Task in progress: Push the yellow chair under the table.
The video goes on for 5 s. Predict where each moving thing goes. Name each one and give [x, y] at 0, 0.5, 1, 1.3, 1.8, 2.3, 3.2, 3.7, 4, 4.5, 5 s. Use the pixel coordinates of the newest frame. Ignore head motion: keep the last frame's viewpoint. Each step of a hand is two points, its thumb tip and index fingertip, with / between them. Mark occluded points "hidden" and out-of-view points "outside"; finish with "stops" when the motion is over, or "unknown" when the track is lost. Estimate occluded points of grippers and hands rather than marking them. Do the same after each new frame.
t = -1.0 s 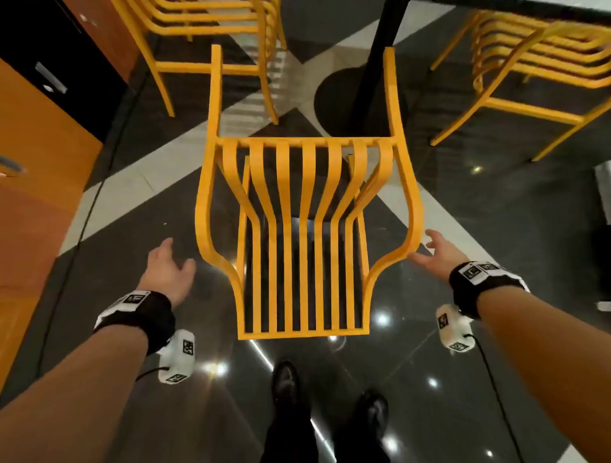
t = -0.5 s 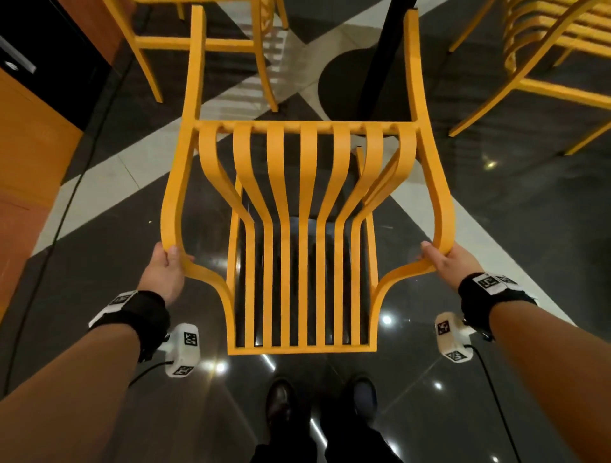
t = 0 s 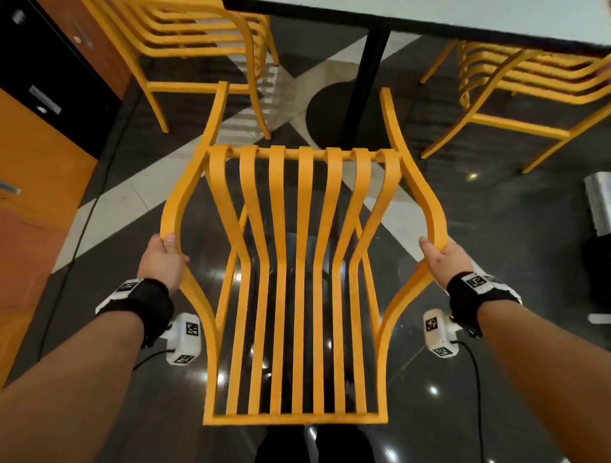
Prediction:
yellow slatted armchair: [302, 258] [307, 286] [314, 275] [313, 260] [319, 261] [325, 240] [362, 158] [374, 137] [373, 131] [368, 137] [387, 139]
left hand: [170, 233]/[175, 243] [166, 206]/[167, 224] [215, 357]/[203, 346] [252, 434]/[241, 402] [286, 449]/outside [201, 358]/[211, 302] [271, 161]/[283, 152] [353, 126]/[339, 124] [349, 109]/[336, 111] [339, 105]/[332, 92] unknown
right hand: [422, 236]/[421, 257] [422, 279]/[414, 300] [446, 243]/[436, 252] [455, 224]/[445, 223] [388, 353]/[405, 309] [422, 409]/[436, 388] [521, 193]/[492, 198] [544, 133]/[549, 135] [534, 122]/[538, 122] [540, 114]/[540, 110] unknown

